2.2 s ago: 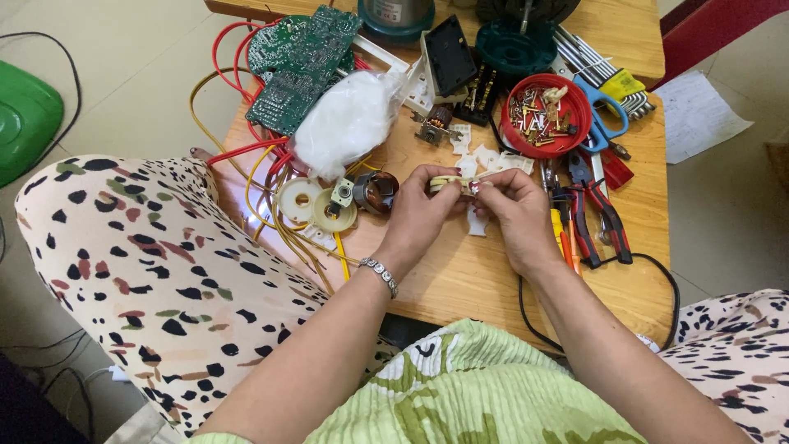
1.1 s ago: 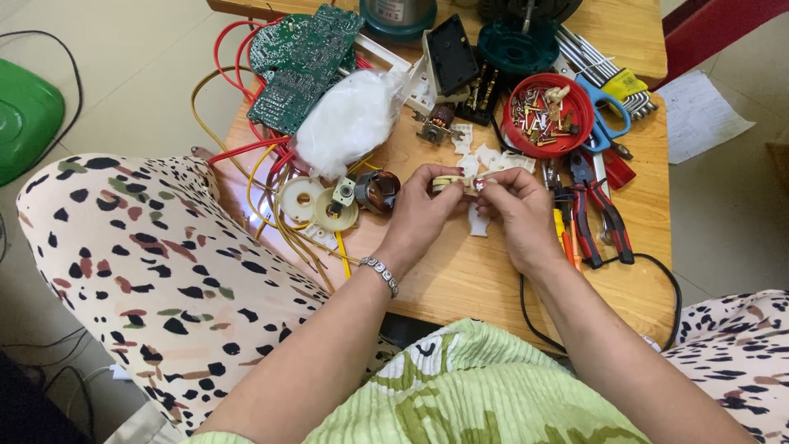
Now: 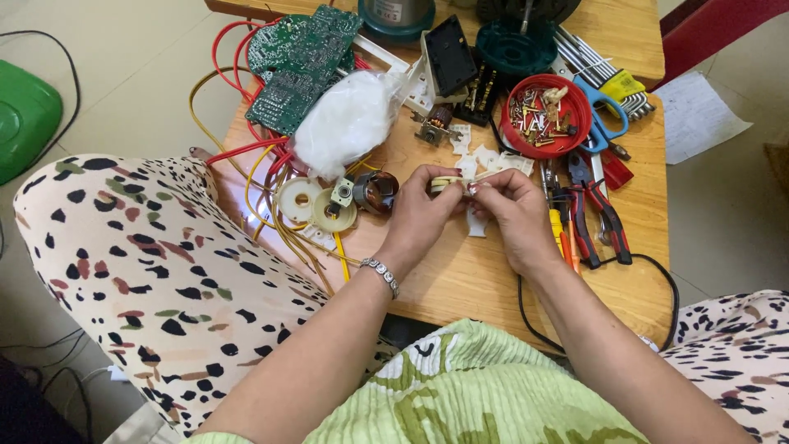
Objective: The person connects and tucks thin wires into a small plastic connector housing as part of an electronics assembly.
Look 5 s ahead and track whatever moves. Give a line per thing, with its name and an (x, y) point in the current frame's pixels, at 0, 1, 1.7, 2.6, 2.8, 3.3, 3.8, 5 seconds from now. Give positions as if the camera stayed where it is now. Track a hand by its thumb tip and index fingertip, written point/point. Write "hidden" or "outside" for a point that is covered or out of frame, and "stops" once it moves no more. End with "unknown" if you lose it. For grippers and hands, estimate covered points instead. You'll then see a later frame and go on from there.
right hand: (473, 187)/(480, 186) (472, 190)/(477, 190) (473, 193)/(477, 192) (476, 186)/(481, 186) (477, 184)/(481, 183) (476, 186)/(480, 184) (482, 182)/(484, 181) (481, 184)/(480, 170)

